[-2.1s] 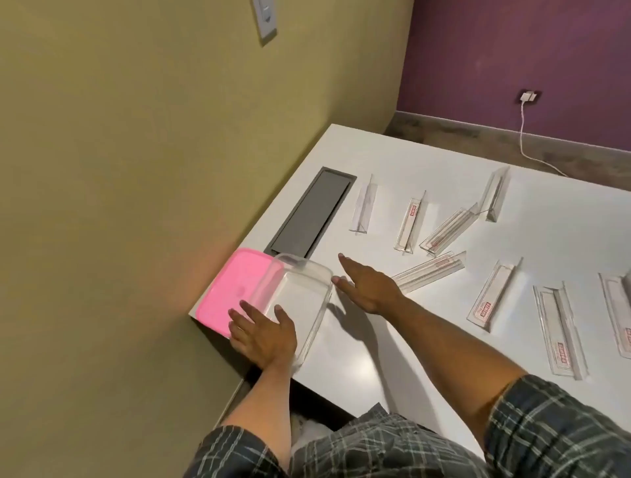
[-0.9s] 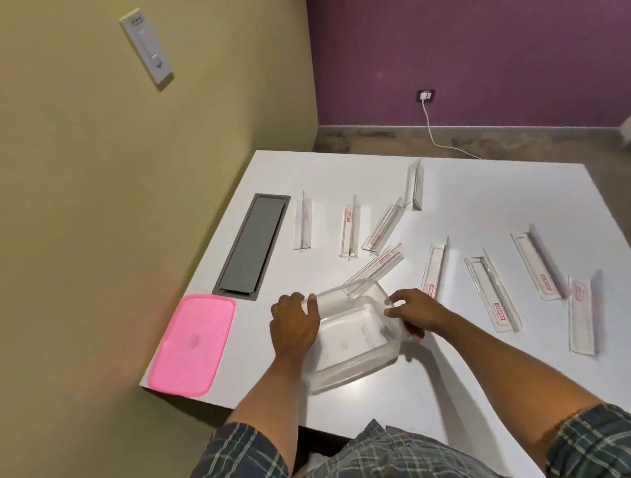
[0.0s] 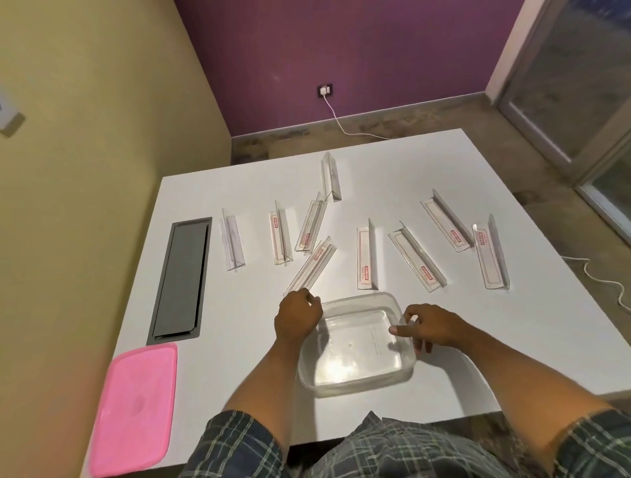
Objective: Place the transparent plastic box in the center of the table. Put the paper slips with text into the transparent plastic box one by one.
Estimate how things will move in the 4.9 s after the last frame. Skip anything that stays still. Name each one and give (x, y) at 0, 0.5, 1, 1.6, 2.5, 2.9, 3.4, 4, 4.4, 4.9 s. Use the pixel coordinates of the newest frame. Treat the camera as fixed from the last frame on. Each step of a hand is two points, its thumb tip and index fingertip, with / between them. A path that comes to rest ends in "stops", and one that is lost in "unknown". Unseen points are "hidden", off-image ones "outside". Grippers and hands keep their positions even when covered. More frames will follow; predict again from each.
name slip reading TIGER / CHAN: (367, 256) (367, 256) (369, 244) (376, 246) (346, 310) (346, 332) (348, 326) (343, 320) stops
left hand: (313, 300)/(313, 306) (352, 276)/(349, 279) (372, 273)/(371, 283) (350, 266)/(357, 266) (305, 303)/(313, 306) (326, 332)/(316, 328) (318, 328)/(321, 323) (323, 323)/(320, 323) (303, 281)/(298, 285) (291, 290)/(293, 294)
right hand: (392, 325)/(408, 328) (390, 278)/(389, 269) (390, 289)/(379, 269) (398, 272)/(384, 240) (371, 317)/(358, 287) (374, 339)/(366, 314) (375, 331)/(368, 316) (379, 323)/(372, 315) (344, 258)/(344, 255) (337, 254)/(334, 232)

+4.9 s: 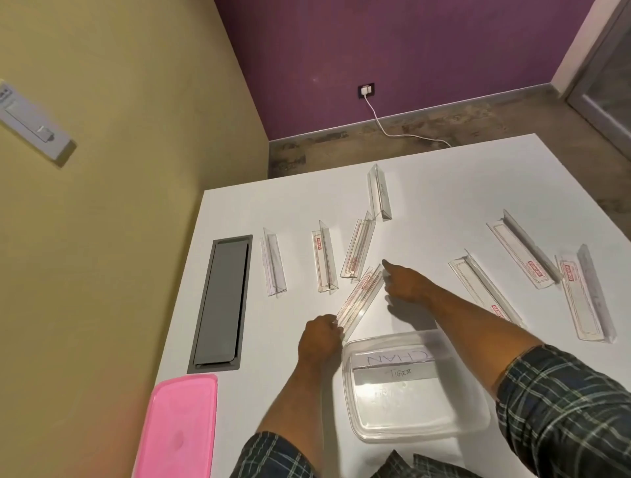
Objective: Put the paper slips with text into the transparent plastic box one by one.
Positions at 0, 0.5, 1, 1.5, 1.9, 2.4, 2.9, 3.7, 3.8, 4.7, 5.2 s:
name slip reading SUPERMAN: (360, 301) (363, 299) (382, 298) (410, 366) (410, 398) (406, 411) (404, 414) hidden hidden hidden (410, 413)
name slip reading ELEPHANT: (485, 290) (485, 290) (485, 290) (485, 290) (485, 290) (485, 290) (485, 290) (485, 290) (493, 294) (495, 298) (440, 324)
left hand: (338, 328)/(340, 332) (334, 317)/(343, 321) (325, 310)/(345, 310) (368, 358)/(364, 367) (373, 417)/(365, 389) (360, 397)/(363, 394) (374, 411)/(373, 400) (504, 321)/(497, 315) (506, 316)/(494, 313) (473, 308)/(484, 298) (410, 315)/(424, 317)
right hand: (391, 288)/(386, 260) (395, 289)/(384, 256) (418, 304)/(410, 268) (458, 381)/(448, 345) (453, 420)/(453, 384) (456, 402)/(452, 393) (446, 403)/(443, 392) (523, 340)/(531, 307) (526, 341)/(529, 305) (533, 318)/(518, 275) (482, 339)/(471, 302)

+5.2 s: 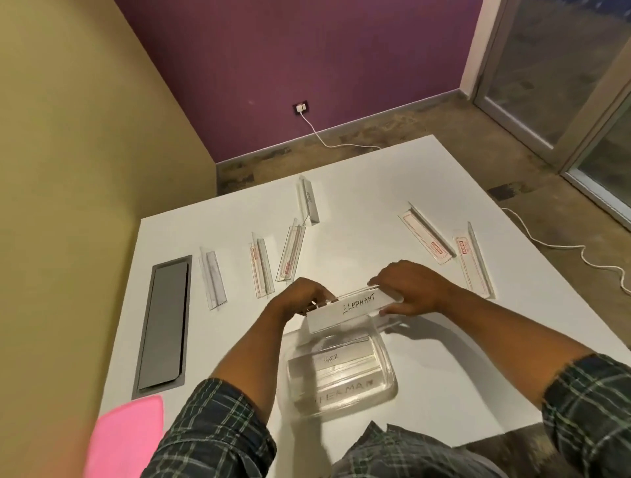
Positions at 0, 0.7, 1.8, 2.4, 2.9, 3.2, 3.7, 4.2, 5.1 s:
name slip reading ELEPHANT: (353, 307) (328, 352) (325, 358) (330, 359) stops
name slip reading DOG: (291, 251) (291, 251) (291, 251) (290, 253) (293, 255) (296, 256) (305, 258) (315, 285) (328, 349)
left hand: (323, 303)/(336, 303) (302, 371)/(296, 349) (307, 349)/(294, 361) (277, 280)/(280, 273) (279, 268)/(283, 272) (284, 271)/(287, 270) (276, 274)/(285, 270) (260, 300)/(279, 297) (294, 363)/(297, 358)
right hand: (380, 312)/(372, 283) (352, 360)/(352, 334) (334, 349)/(352, 343) (297, 254)/(296, 243) (297, 250)/(286, 228) (300, 252)/(287, 233) (315, 254)/(300, 230) (340, 284)/(325, 259) (361, 359)/(349, 331)

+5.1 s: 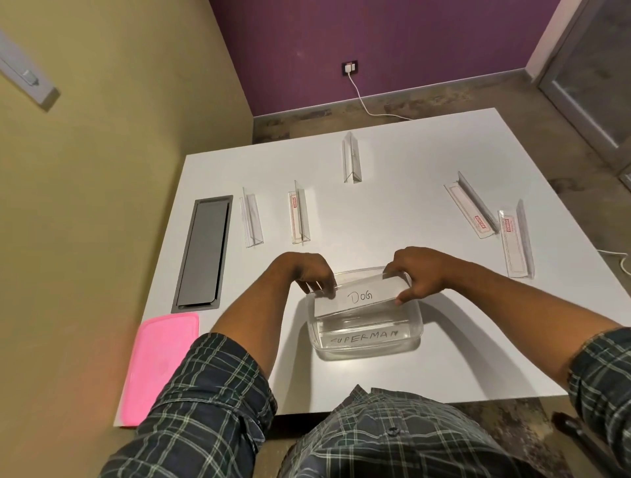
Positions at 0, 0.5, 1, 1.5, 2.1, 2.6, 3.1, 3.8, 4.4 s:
name slip reading DOG: (361, 295) (364, 327) (364, 336) (366, 339) stops
name slip reading BATMAN: (298, 214) (298, 214) (298, 214) (298, 214) (298, 214) (299, 214) (305, 214) (328, 235) (353, 266)
left hand: (331, 297)/(333, 295) (330, 330)/(335, 325) (333, 331)/(336, 325) (339, 338)/(335, 324) (306, 244)/(301, 263) (300, 226)/(292, 224) (294, 226)/(301, 230) (289, 246)/(302, 241) (334, 244)/(315, 263)
right hand: (395, 305)/(386, 280) (398, 335)/(396, 309) (400, 335)/(402, 321) (404, 338)/(401, 321) (340, 251)/(342, 252) (313, 199)/(306, 182) (310, 203)/(302, 184) (359, 223)/(342, 202) (387, 270)/(383, 248)

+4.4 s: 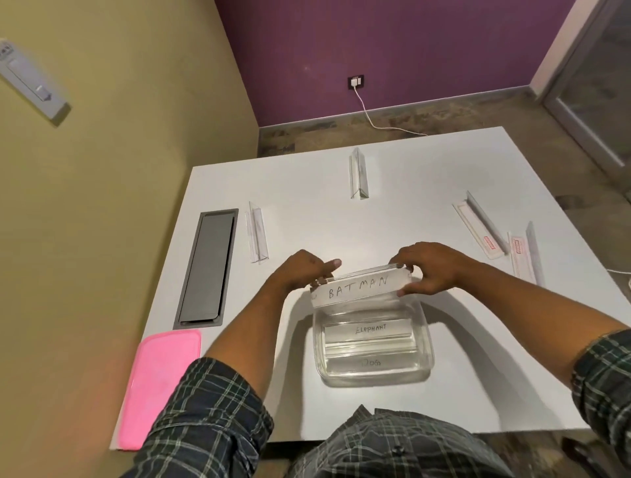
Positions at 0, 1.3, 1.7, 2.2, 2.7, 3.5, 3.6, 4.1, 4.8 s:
name slip reading BATMAN: (361, 287) (367, 332) stops
name slip reading BUTTER: (257, 233) (257, 233) (257, 233) (257, 233) (255, 230) (298, 245) (307, 249) (358, 301) (373, 352)
left hand: (343, 267)/(323, 286) (317, 321)/(323, 325) (329, 292)/(317, 307) (257, 259)/(252, 254) (256, 248)/(261, 253) (269, 260)/(281, 254) (277, 263)/(288, 260) (315, 300)/(319, 307) (330, 345)/(334, 346)
right hand: (397, 295)/(393, 271) (416, 321)/(412, 323) (363, 312)/(368, 298) (290, 226)/(280, 217) (265, 219)/(252, 204) (333, 233)/(314, 215) (346, 244)/(329, 223) (388, 310)/(386, 291) (410, 365)/(405, 334)

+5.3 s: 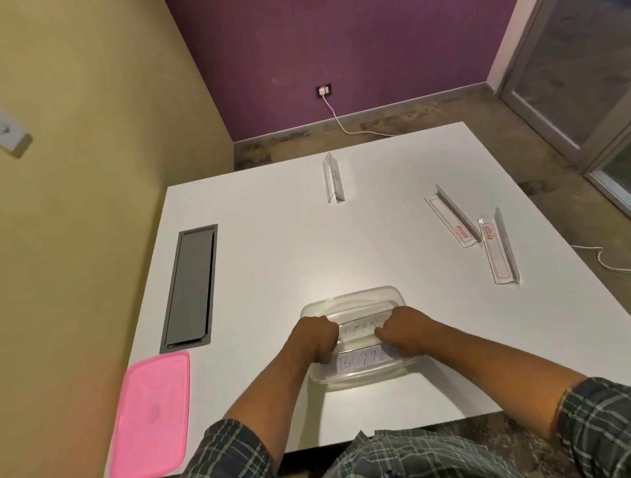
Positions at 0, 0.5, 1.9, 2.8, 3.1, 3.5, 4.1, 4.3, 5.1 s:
name slip reading PANDA: (333, 178) (333, 178) (330, 175) (338, 224) (343, 253) (346, 303) (355, 328) (354, 329) (383, 322)
left hand: (318, 351)/(321, 350) (349, 291)/(340, 298) (336, 186)/(329, 189) (302, 233)/(306, 223) (299, 263)/(308, 252) (303, 298)/(310, 289) (315, 327)/(322, 321) (314, 326)/(321, 322) (406, 269)/(415, 265)
right hand: (389, 339)/(393, 333) (365, 286)/(370, 281) (339, 192)/(337, 184) (357, 225)/(370, 201) (373, 258)/(369, 239) (379, 323)/(364, 298) (388, 321)/(378, 313) (387, 317)/(377, 313) (462, 248)/(454, 243)

